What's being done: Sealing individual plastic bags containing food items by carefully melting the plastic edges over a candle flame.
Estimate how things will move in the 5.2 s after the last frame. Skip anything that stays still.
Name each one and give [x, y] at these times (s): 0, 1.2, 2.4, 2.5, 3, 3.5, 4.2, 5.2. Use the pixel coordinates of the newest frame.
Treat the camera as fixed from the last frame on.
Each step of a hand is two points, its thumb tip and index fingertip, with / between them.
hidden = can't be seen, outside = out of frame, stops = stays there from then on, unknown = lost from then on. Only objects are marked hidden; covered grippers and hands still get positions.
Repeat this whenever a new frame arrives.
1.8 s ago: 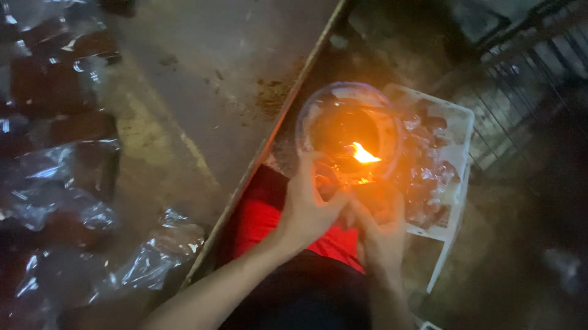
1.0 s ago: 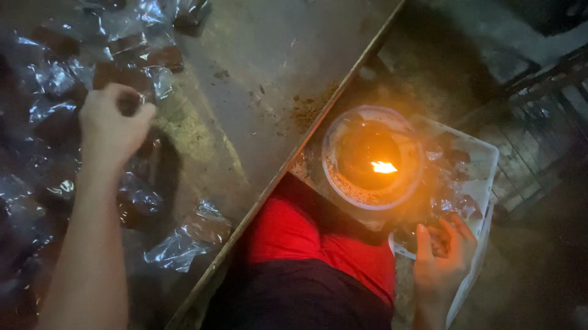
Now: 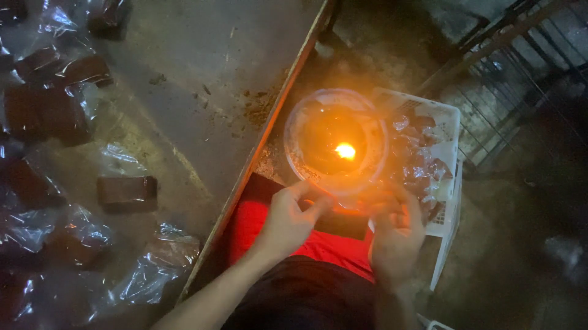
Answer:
brown food block in clear bag: [344, 220] [334, 195] [344, 206] [366, 213] hidden hidden hidden hidden
brown food block in clear bag: [127, 192] [127, 192] [127, 192] [127, 192] [124, 183] [291, 180] [337, 207] [328, 198]
left hand: [334, 199]/[332, 204] [318, 181]/[317, 175] [322, 193]/[318, 178] [302, 178]/[299, 160] [121, 160]/[119, 166] [315, 196]/[301, 156] [336, 219]/[338, 185] [307, 153]/[309, 153]
right hand: [379, 203]/[382, 189] [347, 174]/[343, 173] [341, 204]/[348, 192] [358, 213]/[358, 201] [382, 206]/[387, 198] [316, 201]/[317, 188] [384, 205]/[353, 175] [337, 173]/[339, 175]

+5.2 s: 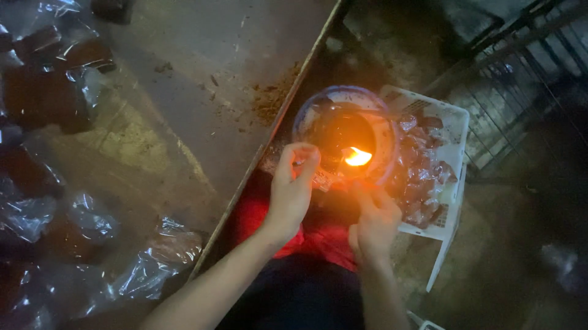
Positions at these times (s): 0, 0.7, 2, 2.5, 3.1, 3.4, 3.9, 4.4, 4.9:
brown food block in clear bag: [66, 104] [66, 104] [45, 104] [337, 244] [356, 225] [339, 222] [334, 202] [341, 194] [347, 201]
left hand: [316, 153]/[317, 153] [349, 188]/[344, 177] [66, 101]/[70, 90] [339, 223]/[317, 246] [349, 186]/[350, 196] [326, 172]/[326, 189] [309, 150]/[311, 150] [345, 185]/[336, 173] [344, 195]/[331, 197]
right hand: [345, 175]/[347, 177] [356, 176]/[357, 185] [400, 219]/[404, 213] [328, 240]/[329, 217] [379, 204]/[395, 198] [362, 203]/[370, 200] [349, 182]/[349, 180] [353, 172]/[351, 190] [353, 192]/[365, 210]

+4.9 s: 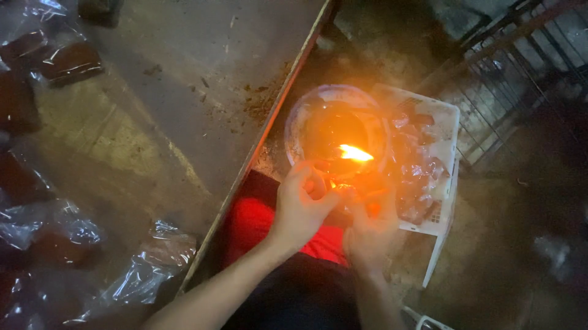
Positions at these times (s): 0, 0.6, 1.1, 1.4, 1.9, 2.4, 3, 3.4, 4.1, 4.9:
brown food block in clear bag: [342, 197] [412, 206] hidden hidden hidden hidden hidden hidden hidden hidden
brown food block in clear bag: [62, 244] [62, 244] [61, 245] [98, 189] [337, 253] [341, 216] [333, 203] [341, 188] [336, 191] [348, 200]
left hand: [338, 191]/[326, 193] [208, 134]/[206, 120] [75, 276]/[91, 226] [66, 184]/[74, 180] [359, 222]/[341, 221] [331, 180]/[334, 187] [326, 174]/[326, 173] [346, 196]/[325, 175] [348, 200]/[336, 184] [340, 204]/[340, 182]
right hand: [347, 188]/[359, 205] [416, 213]/[425, 205] [407, 209]/[405, 210] [394, 211]/[391, 208] [353, 231]/[353, 240] [359, 196]/[384, 189] [333, 193]/[343, 185] [353, 169]/[367, 170] [343, 176]/[358, 174] [356, 195]/[367, 181]

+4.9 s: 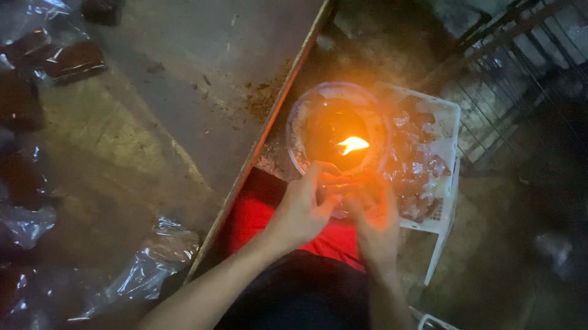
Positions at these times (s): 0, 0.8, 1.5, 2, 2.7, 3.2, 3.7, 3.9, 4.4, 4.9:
brown food block in clear bag: [76, 61] [76, 56] [274, 140] [344, 214] [334, 197] [341, 189] [338, 196] [347, 214] hidden hidden
brown food block in clear bag: [172, 246] [172, 246] [172, 246] [172, 246] [172, 246] [172, 246] [172, 246] [172, 246] [172, 236] [151, 219]
left hand: [340, 199]/[340, 177] [85, 79]/[55, 35] [272, 129]/[294, 134] [343, 199]/[344, 203] [296, 155]/[303, 166] [336, 186]/[330, 178] [333, 191]/[317, 183] [325, 192]/[317, 183] [182, 242]/[176, 199] [187, 239]/[171, 203]
right hand: [356, 191]/[366, 176] [392, 214]/[403, 203] [340, 218]/[356, 181] [363, 196]/[387, 176] [346, 182]/[343, 185] [349, 165]/[352, 177] [338, 200]/[353, 201] [335, 211]/[349, 195] [434, 209]/[457, 198] [392, 205]/[395, 196]

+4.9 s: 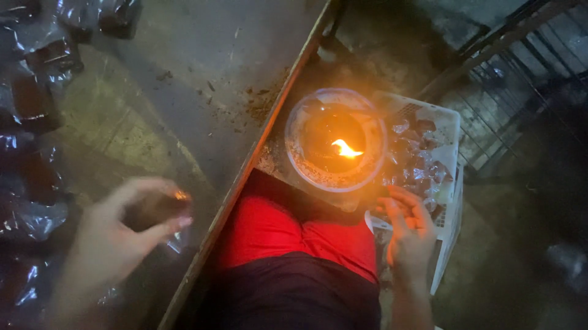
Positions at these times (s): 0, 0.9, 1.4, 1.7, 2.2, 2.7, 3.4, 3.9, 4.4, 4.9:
brown food block in clear bag: [156, 211] [340, 222] [336, 227] [328, 212] [314, 213] [334, 222] [334, 215] [310, 209] [335, 187] [330, 194]
left hand: [189, 229]/[175, 196] [349, 205]/[348, 191] [333, 211]/[330, 201] [326, 186]/[317, 169] [314, 175]/[301, 161] [324, 175]/[344, 215] [330, 180]/[331, 181] [303, 159]/[304, 170] [314, 161]/[313, 161] [333, 176]/[329, 175]
right hand: [387, 201]/[389, 193] [357, 208]/[371, 196] [351, 208]/[362, 195] [333, 209]/[344, 196] [325, 210]/[321, 203] [363, 208]/[361, 216] [355, 195]/[370, 186] [316, 204]/[314, 208] [338, 159]/[337, 174] [329, 167]/[328, 181]

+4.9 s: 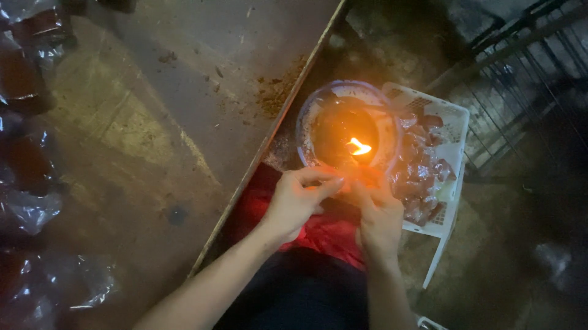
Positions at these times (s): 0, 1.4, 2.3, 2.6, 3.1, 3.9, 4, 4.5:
brown food block in clear bag: hidden hidden [210, 150] [291, 157] [361, 218] [342, 202] [341, 204] [345, 193]
bunch of bagged brown food blocks: hidden [12, 151] [170, 157] stops
left hand: [347, 181]/[342, 177] outside [220, 161]/[201, 163] [310, 183]/[301, 143] [377, 235]/[379, 200] [340, 175]/[339, 179] [341, 173]/[346, 168] [341, 172]/[333, 163]
right hand: [345, 172]/[343, 187] [398, 213]/[400, 206] [379, 215]/[377, 207] [371, 224]/[373, 192] [401, 199]/[415, 185] [354, 207]/[358, 188] [342, 206]/[342, 194] [356, 168]/[359, 163]

